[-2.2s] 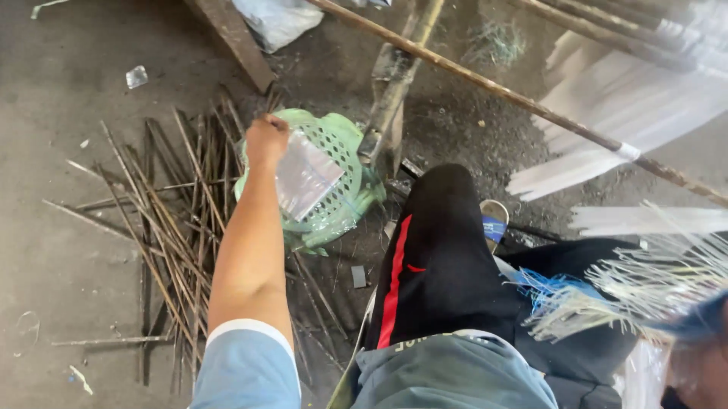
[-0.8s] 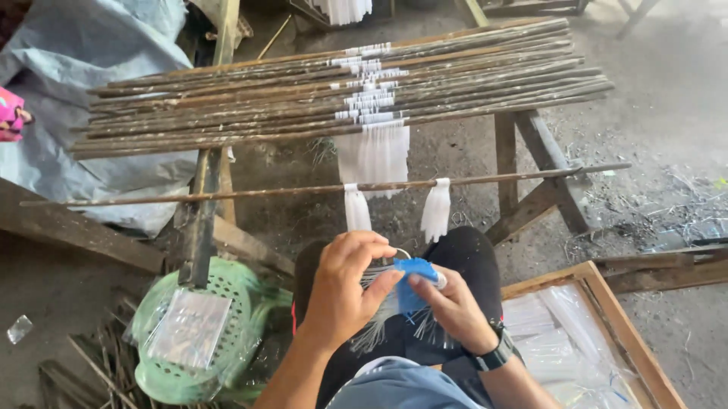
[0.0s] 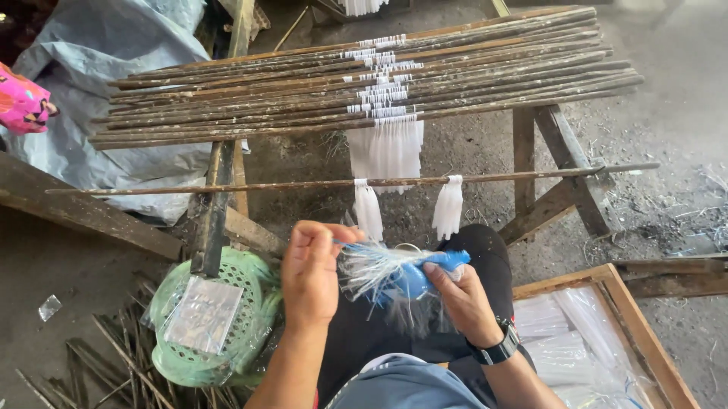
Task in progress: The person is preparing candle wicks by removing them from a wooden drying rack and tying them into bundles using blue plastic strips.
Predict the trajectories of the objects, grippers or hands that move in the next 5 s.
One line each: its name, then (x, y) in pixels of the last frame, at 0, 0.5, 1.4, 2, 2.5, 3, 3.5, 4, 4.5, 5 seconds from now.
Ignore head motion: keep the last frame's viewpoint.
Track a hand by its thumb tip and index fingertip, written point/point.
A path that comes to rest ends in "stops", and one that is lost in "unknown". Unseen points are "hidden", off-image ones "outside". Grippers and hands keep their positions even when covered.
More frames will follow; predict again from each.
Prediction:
frayed blue and white woven plastic piece: (407, 275) (409, 272) (450, 249) (475, 258) (455, 276) (407, 287) (412, 283) (432, 270) (434, 272) (452, 267)
thin blue plastic strips: (341, 243) (356, 264) (266, 276) (64, 361) (188, 309) (194, 307) (200, 305) stops
left hand: (329, 236)/(336, 239) (337, 242)/(341, 248) (106, 271)/(122, 290) outside/(6, 306) (180, 266)/(185, 265) (125, 255)/(128, 250) (366, 251)/(365, 239) (411, 279)/(418, 262) (343, 263)/(344, 266) (281, 326)/(279, 332)
right hand: (427, 266)/(421, 277) (413, 283)/(411, 264) (460, 257)/(465, 260) (486, 235)/(480, 234) (461, 267)/(459, 253) (419, 288)/(421, 294) (417, 285)/(416, 284) (420, 273)/(423, 278) (441, 271)/(440, 267) (461, 259)/(462, 249)

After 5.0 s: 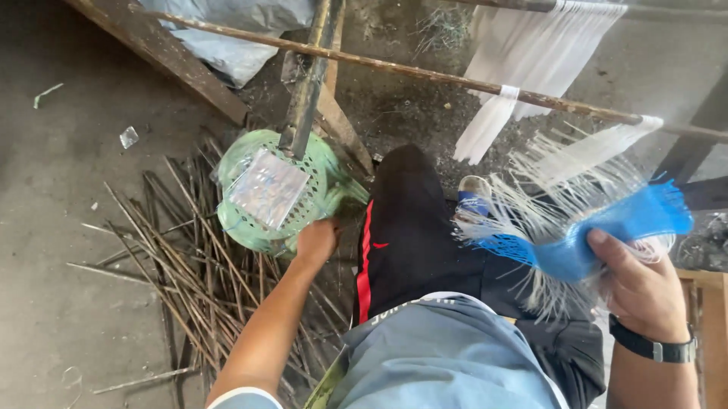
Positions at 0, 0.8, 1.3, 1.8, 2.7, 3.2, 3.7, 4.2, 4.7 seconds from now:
frayed blue and white woven plastic piece: (582, 239) (534, 244) (537, 230) (542, 231) (540, 231) (537, 223) (577, 209) (539, 226) (596, 238)
thin blue plastic strips: hidden hidden (444, 176) (474, 179) (541, 187) (464, 158) (532, 181) (547, 196) (558, 208)
left hand: (342, 228)/(338, 233) (539, 216)/(537, 191) (373, 139)/(396, 149) (460, 193)/(455, 182) (517, 164)/(512, 175) (441, 131)/(442, 150) (505, 168)/(499, 187) (536, 174)/(522, 193) (507, 201)/(506, 219)
right hand: (600, 235)/(607, 223) (545, 240)/(541, 263) (559, 228)/(557, 250) (558, 228)/(555, 246) (556, 227)/(545, 226) (569, 249)/(550, 227) (598, 215)/(589, 207) (511, 235)/(516, 221) (633, 224)/(638, 215)

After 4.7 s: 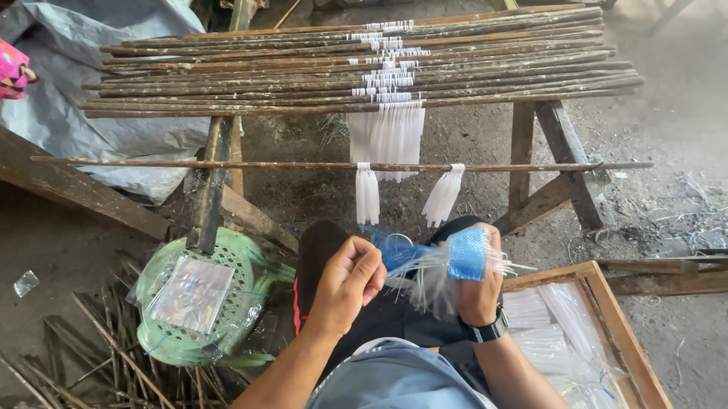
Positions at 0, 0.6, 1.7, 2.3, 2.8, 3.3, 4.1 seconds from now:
frayed blue and white woven plastic piece: (444, 259) (412, 268) (465, 260) (452, 285) (417, 273) (393, 262) (407, 270)
thin blue plastic strips: (384, 243) (311, 232) (175, 294) (187, 292) stops
left hand: (371, 248)/(375, 262) (254, 198)/(263, 215) (154, 248)/(159, 254) (188, 248)/(188, 254) (383, 306)/(371, 263) (385, 231)/(387, 235) (398, 250)/(395, 239)
right hand: (469, 242)/(470, 235) (443, 258)/(445, 242) (470, 285)/(474, 260) (466, 306)/(476, 306) (425, 261)/(416, 254) (402, 276)/(403, 267) (399, 262)/(405, 272)

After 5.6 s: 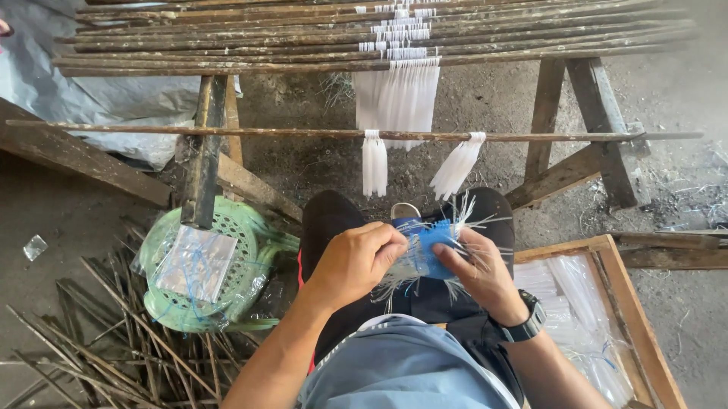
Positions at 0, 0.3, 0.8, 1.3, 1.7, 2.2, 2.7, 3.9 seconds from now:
frayed blue and white woven plastic piece: (428, 250) (429, 248) (423, 273) (424, 280) (438, 278) (436, 281) (437, 287) (425, 282)
bunch of white plastic strands: hidden hidden (381, 267) (380, 264) (310, 198) (393, 274) (332, 240) (384, 274)
left hand: (404, 247)/(402, 246) (404, 250)/(393, 269) (384, 258)/(370, 286) (379, 266)/(369, 286) (314, 219)/(328, 241) (401, 285)/(403, 287) (324, 238)/(327, 250) (398, 279)/(391, 292)
right hand: (428, 243)/(434, 250) (436, 238)/(430, 237) (427, 268)/(432, 268) (431, 272)/(441, 281) (440, 266)/(450, 277) (437, 269)/(444, 279) (446, 278)/(444, 280) (443, 297)/(433, 281)

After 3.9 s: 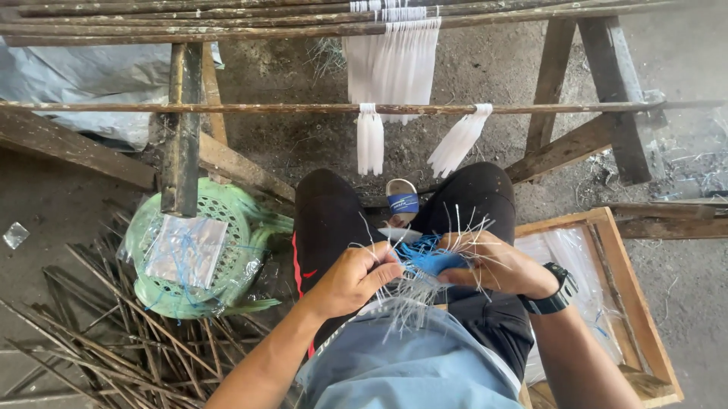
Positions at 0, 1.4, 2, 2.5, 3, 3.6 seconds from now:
frayed blue and white woven plastic piece: (428, 266) (429, 251) (447, 258) (441, 253) (447, 257) (440, 271)
bunch of white plastic strands: (384, 259) (312, 199) (327, 196) (374, 237) (373, 236) (337, 257)
left hand: (399, 265)/(392, 277) (311, 208)/(325, 216) (306, 202)/(306, 206) (398, 244)/(403, 259) (392, 254)/(394, 266) (331, 270)/(328, 294)
right hand: (446, 281)/(435, 264) (427, 253)/(448, 279) (445, 262)/(465, 276) (436, 252)/(453, 273) (443, 255)/(459, 273) (444, 251)/(459, 261)

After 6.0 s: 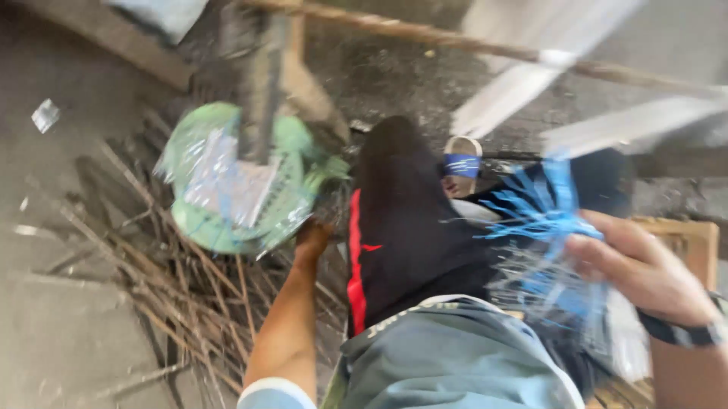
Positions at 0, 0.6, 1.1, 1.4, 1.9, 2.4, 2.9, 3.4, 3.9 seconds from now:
frayed blue and white woven plastic piece: (552, 244) (624, 269) (585, 271) (584, 263) (620, 281) (664, 301) (627, 281) (625, 293) (602, 276)
few white plastic strands: hidden hidden hidden hidden hidden hidden (392, 76) (592, 273) (567, 265)
left hand: (332, 223)/(318, 218) (318, 233)/(322, 227) (319, 227)/(318, 221) (336, 224)/(334, 229) (495, 259)/(495, 210) (619, 268)/(599, 234) (475, 174)/(475, 206) (595, 279)/(572, 280) (569, 259)/(545, 277)
right hand: (578, 237)/(576, 257) (657, 269)/(633, 280) (609, 264)/(589, 270) (602, 253)/(588, 265) (610, 285)/(587, 263) (651, 314)/(623, 283) (630, 290)/(611, 267) (613, 300)/(618, 283) (614, 264)/(615, 265)

